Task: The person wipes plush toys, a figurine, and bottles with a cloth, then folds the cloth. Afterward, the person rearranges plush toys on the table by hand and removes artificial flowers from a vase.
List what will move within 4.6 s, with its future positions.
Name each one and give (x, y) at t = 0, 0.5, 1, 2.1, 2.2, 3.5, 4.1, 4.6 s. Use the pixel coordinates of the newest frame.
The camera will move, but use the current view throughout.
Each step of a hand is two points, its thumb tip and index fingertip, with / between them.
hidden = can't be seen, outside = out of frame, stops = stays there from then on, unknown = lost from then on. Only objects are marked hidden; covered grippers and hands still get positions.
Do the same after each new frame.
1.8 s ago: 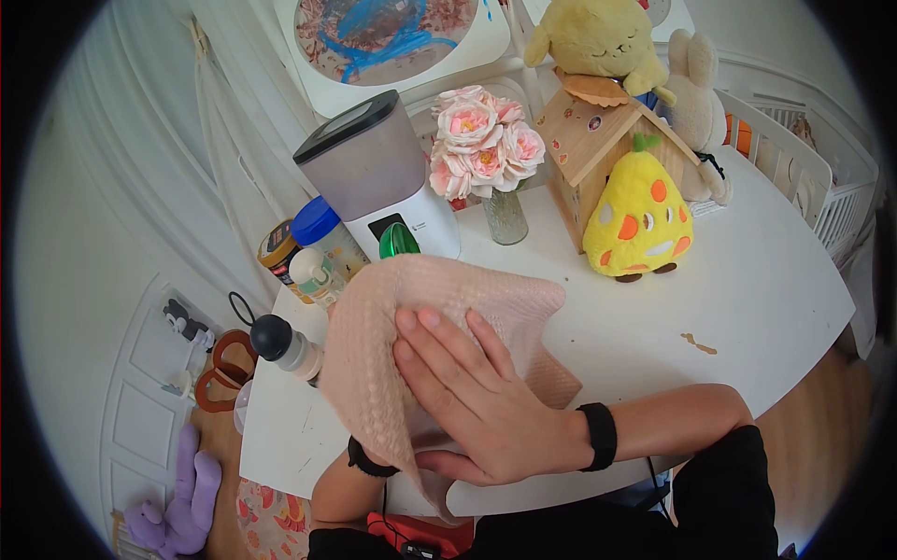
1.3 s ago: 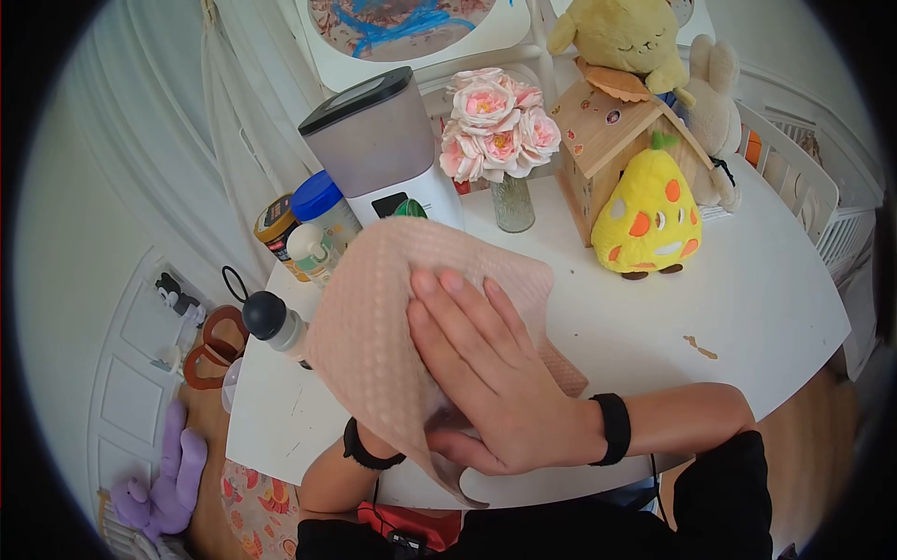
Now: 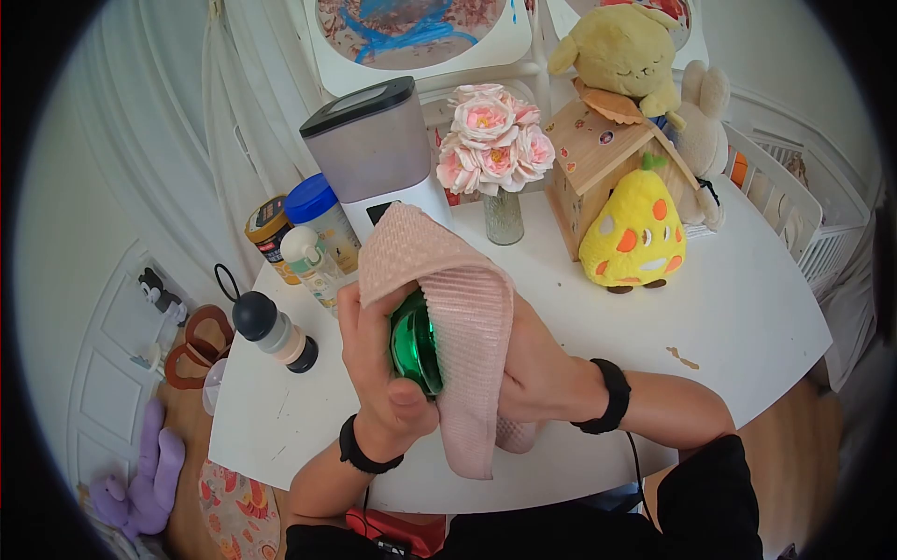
shiny green bear figurine: (418, 343) (416, 337) (405, 331) (408, 365) (412, 374) (429, 321) (417, 316) (438, 336)
pink cloth: (455, 315) (472, 310) (466, 307) (444, 332) (434, 322) (500, 339) (500, 312) (526, 365)
left hand: (396, 397)/(410, 279) (404, 407)/(409, 272) (407, 402)/(407, 270) (398, 407)/(364, 280) (398, 403)/(358, 281) (401, 386)/(378, 295) (398, 399)/(383, 303) (316, 343)/(367, 281)
right hand: (438, 379)/(416, 277) (436, 311)/(416, 288) (441, 331)/(425, 280) (456, 382)/(451, 298) (452, 379)/(442, 294) (453, 288)/(449, 247) (470, 350)/(446, 311) (497, 374)/(486, 337)

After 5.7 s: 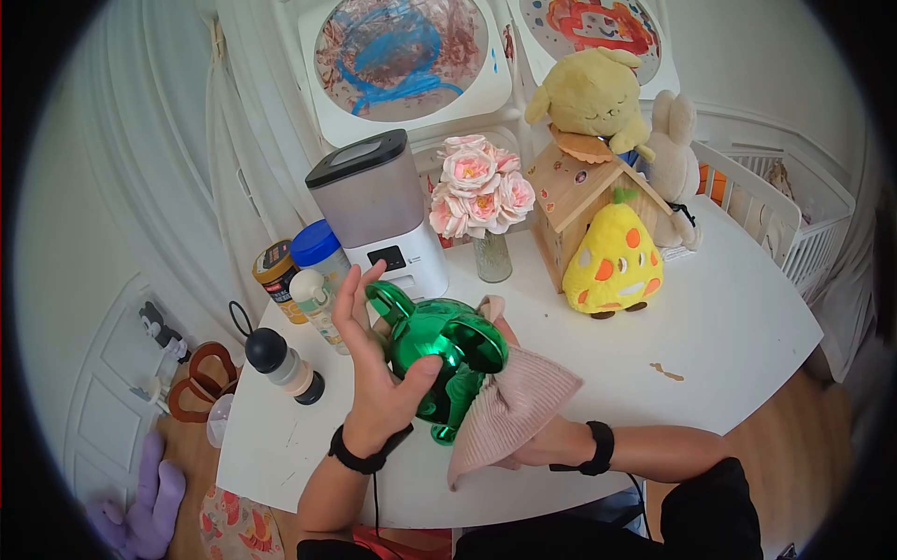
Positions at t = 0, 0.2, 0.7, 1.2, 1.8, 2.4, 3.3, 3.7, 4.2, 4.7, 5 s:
shiny green bear figurine: (443, 353) (430, 363) (423, 399) (417, 385) (436, 362) (427, 366) (425, 364) (432, 345) (430, 356) stops
pink cloth: (512, 399) (517, 388) (430, 366) (469, 363) (499, 349) (483, 349) (480, 347) (492, 379) (514, 354) (466, 337) (509, 352)
left hand: (440, 353)/(360, 270) (403, 358)/(383, 285) (391, 346)/(385, 319) (392, 341)/(390, 315) (388, 337)/(389, 315) (389, 336)/(386, 314) (392, 338)/(385, 314) stops
right hand: (466, 415)/(489, 319) (471, 419)/(466, 329) (385, 304)/(366, 279) (443, 385)/(423, 330) (432, 363)/(422, 354) (422, 321)/(415, 295) (423, 311)/(417, 288) (428, 398)/(440, 304) (456, 392)/(444, 365) (421, 321)/(415, 283) (464, 398)/(455, 373)

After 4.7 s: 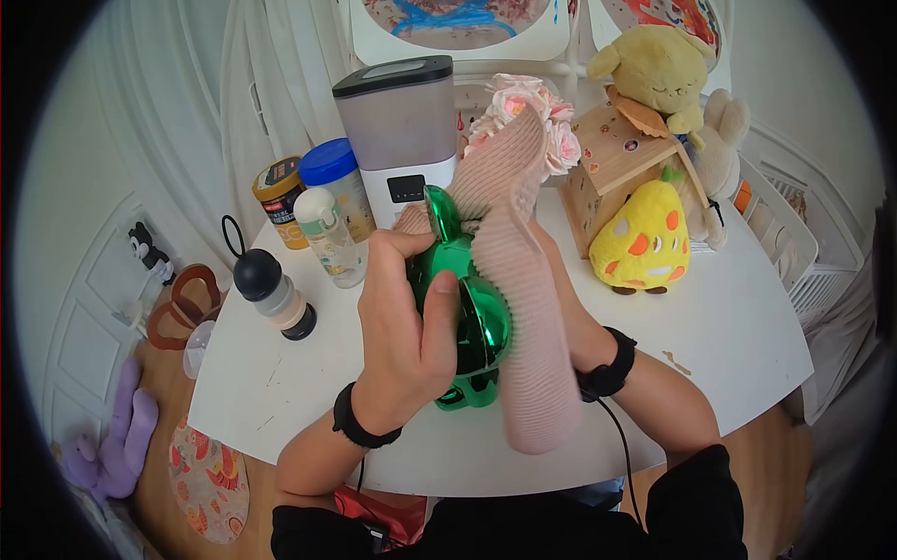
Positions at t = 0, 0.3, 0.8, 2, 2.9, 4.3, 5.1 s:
shiny green bear figurine: (467, 308) (471, 302) (436, 262) (398, 234) hidden (467, 350) (480, 361)
pink cloth: (521, 287) (544, 312) (462, 365) (451, 279) (472, 296) (503, 252) (494, 280)
left hand: (438, 274)/(426, 247) (440, 270)/(425, 245) (379, 213)/(388, 212) (381, 208)/(387, 205) (507, 341)/(490, 259) (453, 306)/(450, 272) (457, 299)/(469, 235)
right hand: (474, 260)/(466, 213) (486, 357)/(478, 327) (440, 349)/(456, 273) (448, 250)/(437, 154) (486, 311)/(478, 248) (506, 293)/(562, 188) (525, 371)/(534, 265)

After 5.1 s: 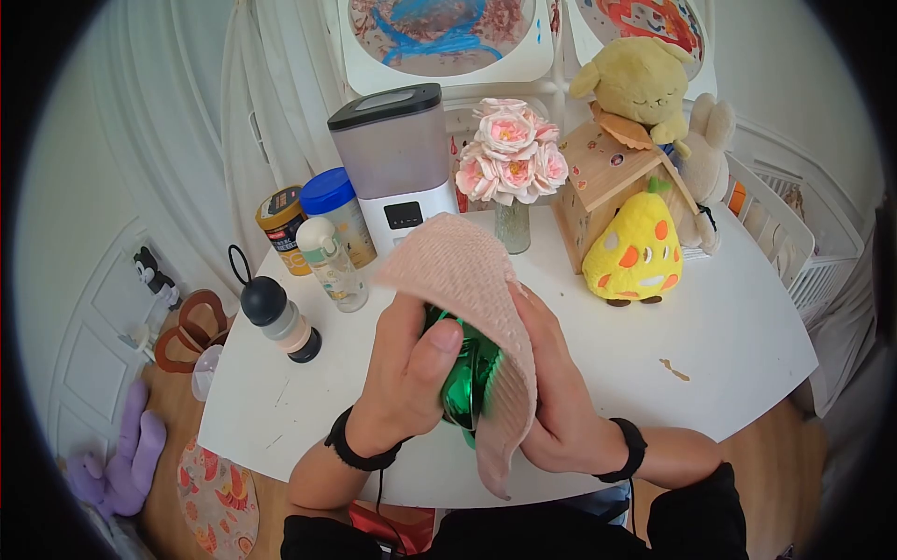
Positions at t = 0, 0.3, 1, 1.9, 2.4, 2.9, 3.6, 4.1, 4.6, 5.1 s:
shiny green bear figurine: (465, 375) (454, 383) hidden hidden (379, 392) (503, 362) (484, 369) (499, 378) (475, 360) (490, 369)
pink cloth: (476, 301) (463, 318) (478, 339) (511, 361) (503, 347) (546, 371) (572, 386) (582, 395) (536, 350) (515, 288)
left hand: (439, 320)/(453, 261) (438, 329)/(444, 239) (496, 305)/(460, 227) (494, 312)/(473, 233) (361, 325)/(379, 272) (452, 316)/(443, 235) (451, 385)/(447, 272) (491, 337)/(413, 350) (423, 362)/(488, 289) (478, 389)/(468, 241)
right hand: (511, 383)/(510, 286) (476, 298)/(478, 214) (451, 461)/(470, 339) (441, 443)/(478, 303) (486, 375)/(497, 276) (527, 374)/(505, 350) (502, 314)/(464, 308) (505, 473)/(493, 442) (491, 420)/(487, 365) (510, 276)/(488, 235)

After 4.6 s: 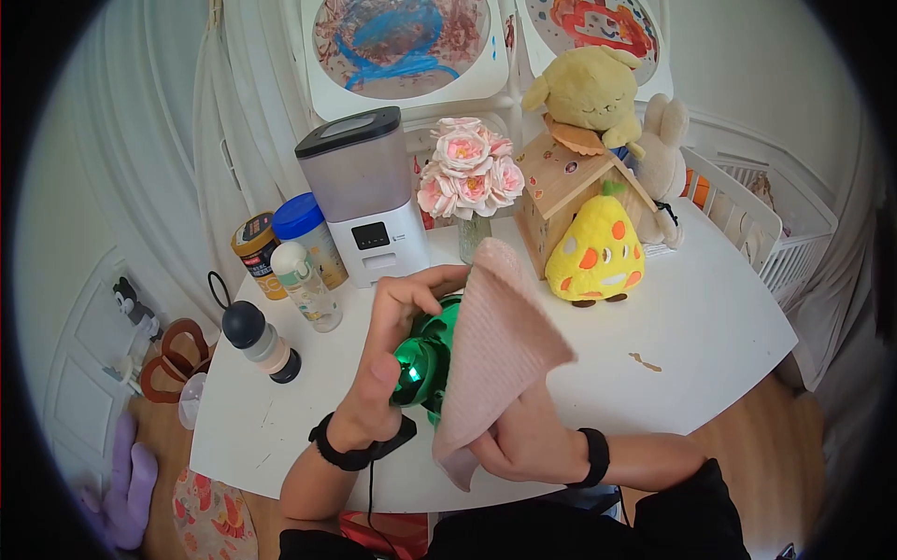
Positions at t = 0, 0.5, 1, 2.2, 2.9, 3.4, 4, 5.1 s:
shiny green bear figurine: (430, 357) (443, 365) (436, 365) (473, 359) (473, 357) (455, 340) (410, 301) (386, 311)
pink cloth: (493, 350) (465, 293) (490, 356) (532, 364) (514, 360) (494, 397) (474, 361) (483, 382)
left hand: (380, 358)/(441, 296) (427, 377)/(420, 255) (361, 395)/(426, 258) (370, 408)/(468, 310) (373, 402)/(465, 312) (304, 320)/(438, 285) (391, 265)/(383, 233) (297, 247)/(342, 231)
right hand: (458, 418)/(449, 367) (459, 283)/(438, 248) (438, 462)/(430, 384) (482, 323)/(459, 285) (494, 320)/(474, 305) (460, 401)/(456, 365) (434, 401)/(434, 378) (451, 404)/(440, 352)

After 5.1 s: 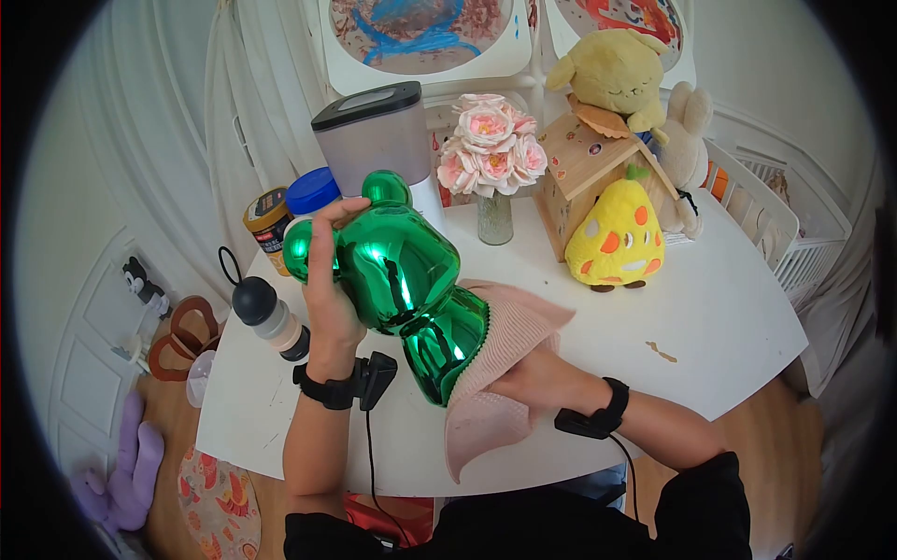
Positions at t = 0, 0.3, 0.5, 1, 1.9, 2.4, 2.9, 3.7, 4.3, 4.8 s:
shiny green bear figurine: (406, 287) (397, 313) (402, 326) (472, 249) (445, 258) (426, 274) (396, 275) (430, 268) (426, 263) (423, 259)
pink cloth: (502, 364) (506, 379) (517, 393) (507, 360) (528, 348) (526, 379) (536, 363) (571, 330) (540, 279) (515, 247)
left hand: (314, 219)/(362, 203) (267, 230)/(351, 202) (260, 250)/(351, 212) (390, 239)/(399, 221) (418, 279)/(429, 236) (354, 288)/(411, 245) (357, 352)/(380, 258) (438, 338)/(389, 242) unknown
right hand: (469, 386)/(459, 332) (488, 414)/(444, 329) (511, 417)/(445, 352) (490, 352)/(480, 306) (479, 376)/(481, 323) (498, 384)/(477, 323) (483, 411)/(480, 360) (514, 403)/(482, 393) (479, 349)/(474, 295) (459, 336)/(449, 236)

